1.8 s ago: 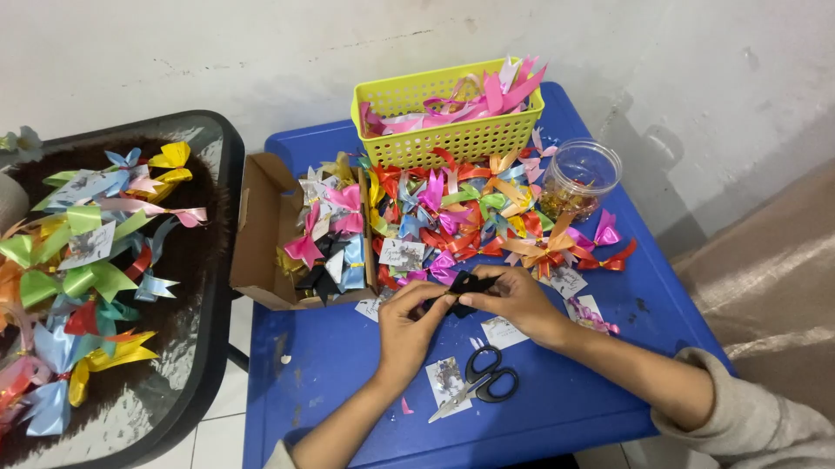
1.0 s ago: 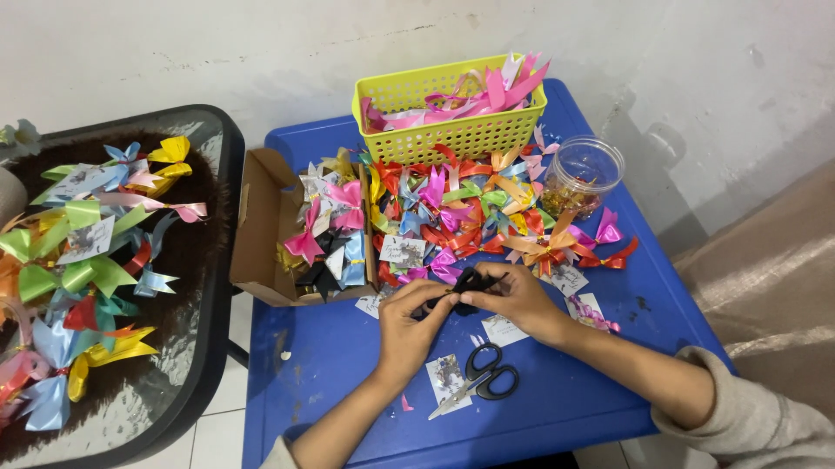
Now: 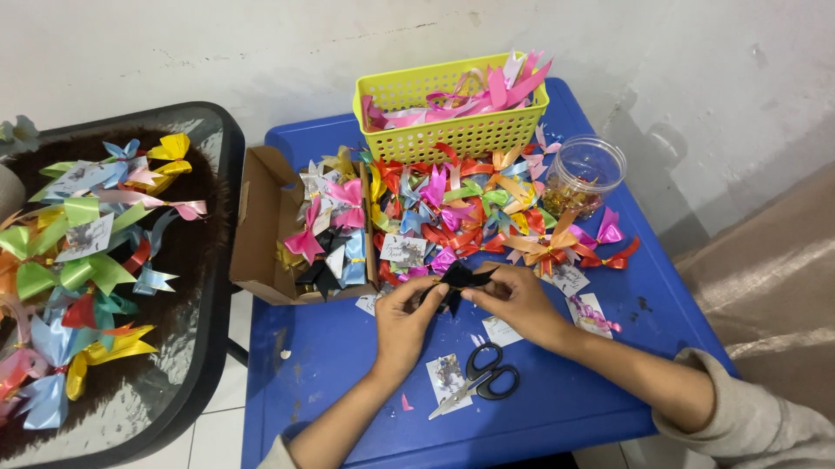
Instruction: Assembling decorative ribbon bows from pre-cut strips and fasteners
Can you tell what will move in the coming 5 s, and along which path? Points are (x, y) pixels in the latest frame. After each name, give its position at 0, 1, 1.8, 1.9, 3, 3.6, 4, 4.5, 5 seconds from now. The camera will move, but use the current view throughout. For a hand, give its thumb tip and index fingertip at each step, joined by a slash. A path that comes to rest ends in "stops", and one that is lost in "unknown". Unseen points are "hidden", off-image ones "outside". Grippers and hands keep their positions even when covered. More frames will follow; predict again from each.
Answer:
black ribbon bow: (458, 281) (458, 290) (459, 288) (459, 288) (462, 292) (465, 294) (465, 295) (461, 308) (459, 310)
left hand: (445, 290)/(444, 283) (450, 293)/(452, 288) (454, 297)/(448, 268) (455, 298)/(450, 270) (460, 299)/(454, 292) (462, 306)/(454, 293) (459, 304)/(453, 297) (461, 302)/(459, 302) (456, 298)/(455, 299)
right hand: (467, 295)/(469, 294) (461, 301)/(467, 282) (464, 303)/(467, 283) (463, 304)/(466, 282) (466, 305)/(465, 271) (466, 308)/(462, 275) (467, 306)/(459, 273) (468, 300)/(463, 297) (463, 306)/(462, 300)

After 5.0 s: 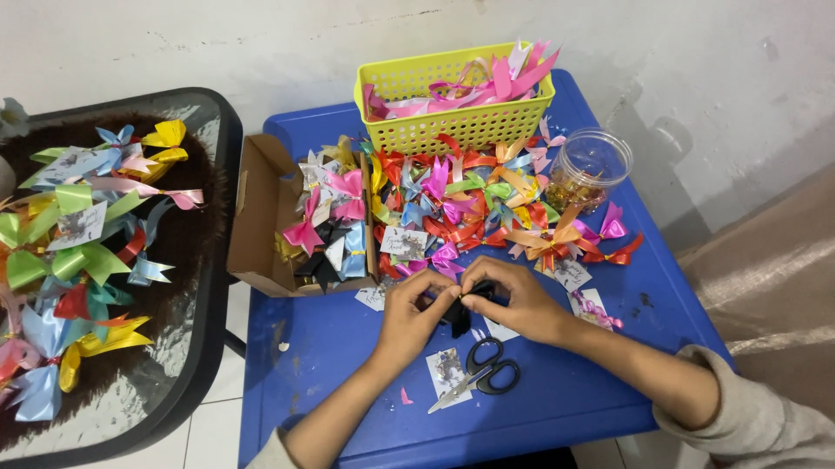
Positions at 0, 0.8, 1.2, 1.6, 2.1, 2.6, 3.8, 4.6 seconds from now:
black ribbon bow: (461, 304) (461, 305) (461, 304) (460, 301) (461, 296) (460, 300) (442, 312) (458, 295)
right hand: (465, 300)/(464, 293) (468, 301)/(467, 294) (468, 299)/(468, 293) (464, 295)/(454, 289) (465, 293)/(459, 283) (465, 293)/(463, 290) (455, 309)/(454, 320) (465, 294)/(466, 285)

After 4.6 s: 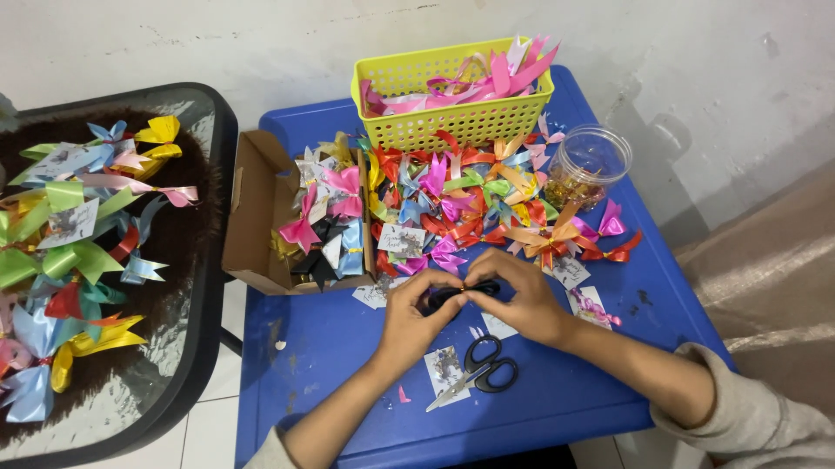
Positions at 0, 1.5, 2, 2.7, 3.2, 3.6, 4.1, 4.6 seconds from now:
black ribbon bow: (459, 293) (445, 281) (442, 279) (445, 280) (453, 284) (467, 299) stops
small printed paper tag: (569, 272) (569, 272) (569, 272) (537, 297) (507, 259) (490, 264) (479, 283) (476, 282)
white paper card: (500, 326) (506, 319) (488, 308) stops
orange ribbon bow: (545, 237) (545, 237) (535, 239) (513, 239) stops
left hand: (466, 300)/(461, 285) (443, 278)/(439, 274) (439, 278)/(435, 273) (442, 281)/(438, 274) (453, 284)/(449, 277) (469, 303)/(460, 284) (470, 304)/(454, 292) (471, 302)/(455, 295)
right hand: (466, 293)/(467, 283) (516, 324)/(499, 283) (547, 258)/(557, 251) (546, 309)/(546, 281) (520, 265)/(512, 254) (497, 268)/(493, 262) (489, 280)/(477, 276) (496, 279)/(479, 276)

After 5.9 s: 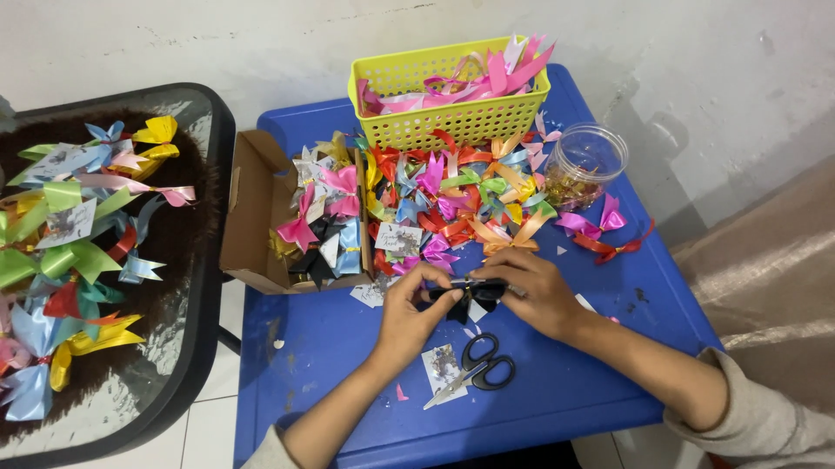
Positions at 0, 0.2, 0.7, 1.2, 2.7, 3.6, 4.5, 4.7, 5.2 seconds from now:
black ribbon bow: (466, 297) (464, 294) (463, 293) (468, 300) (468, 308) (471, 308) (472, 295) (461, 275) (329, 134)
small printed paper tag: (472, 283) (473, 287) (475, 299) (477, 312) (480, 322) (481, 321) (482, 311) (475, 288) (350, 140)
left hand: (460, 295)/(449, 289) (456, 288)/(444, 285) (460, 288)/(447, 286) (464, 294)/(450, 292) (467, 296)/(456, 294) (471, 302)/(462, 295) (466, 294)/(463, 288) (448, 272)/(446, 270) (317, 149)/(322, 135)
right hand: (489, 280)/(476, 275) (485, 289)/(476, 285) (486, 295)/(484, 303) (484, 295)/(472, 276) (477, 301)/(472, 297) (478, 302)/(484, 279) (480, 301)/(476, 250) (479, 291)/(478, 241) (485, 281)/(474, 256)

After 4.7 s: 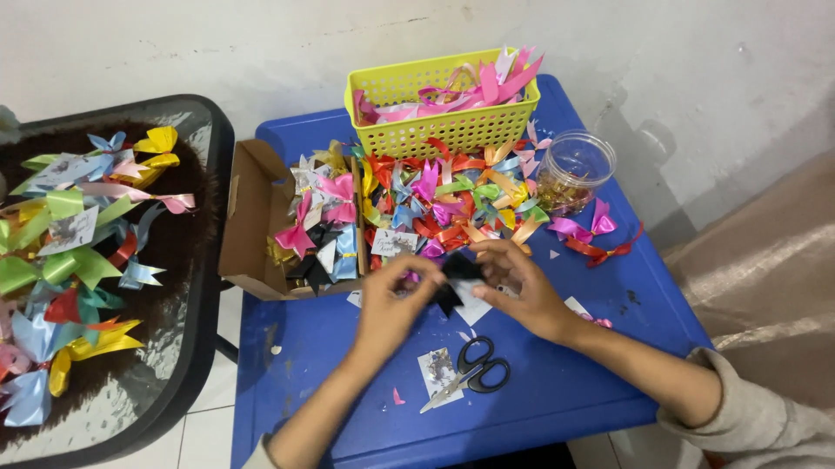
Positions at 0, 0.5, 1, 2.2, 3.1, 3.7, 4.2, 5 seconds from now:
black ribbon bow: (454, 279) (323, 143) (312, 173) hidden hidden (304, 191) stops
small printed paper tag: (468, 292) (345, 148) (328, 172) hidden hidden (317, 178) stops
left hand: (441, 276)/(440, 274) (312, 157)/(317, 144) (302, 187)/(305, 174) (360, 170)/(333, 142) (362, 176)/(333, 167) (490, 303)/(487, 255) (511, 406)/(530, 352) (512, 374)/(516, 333)
right hand: (473, 295)/(472, 246) (479, 285)/(468, 261) (478, 293)/(464, 284) (475, 292)/(463, 294) (475, 294)/(465, 297) (480, 287)/(475, 284) (498, 248)/(489, 236) (433, 85)/(470, 136)

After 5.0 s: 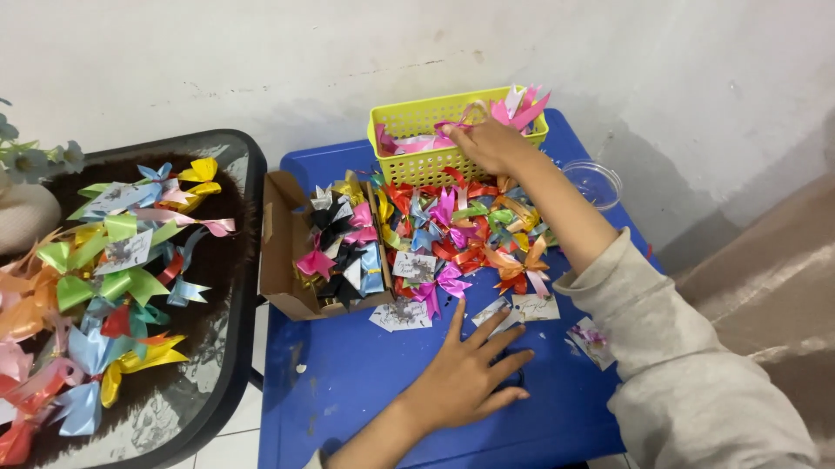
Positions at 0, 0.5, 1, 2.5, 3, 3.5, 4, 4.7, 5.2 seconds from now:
white ribbon strip: (513, 102) (478, 113) (463, 118) (463, 292) (469, 290) (465, 318) stops
left hand: (527, 393)/(529, 355) (516, 373)/(517, 352) (502, 354)/(508, 339) (444, 305)/(449, 314) (458, 310)/(464, 308) (461, 313)/(458, 304) (465, 319)/(467, 312) (463, 317)/(464, 319) (467, 319)/(465, 324)
right hand: (447, 127)/(480, 171) (472, 125)/(488, 140) (482, 98)/(473, 91) (496, 279)/(494, 277) (497, 310)/(494, 300) (478, 320)/(486, 313) (475, 319)/(488, 316) (475, 326)/(473, 312) (475, 320)/(471, 316)

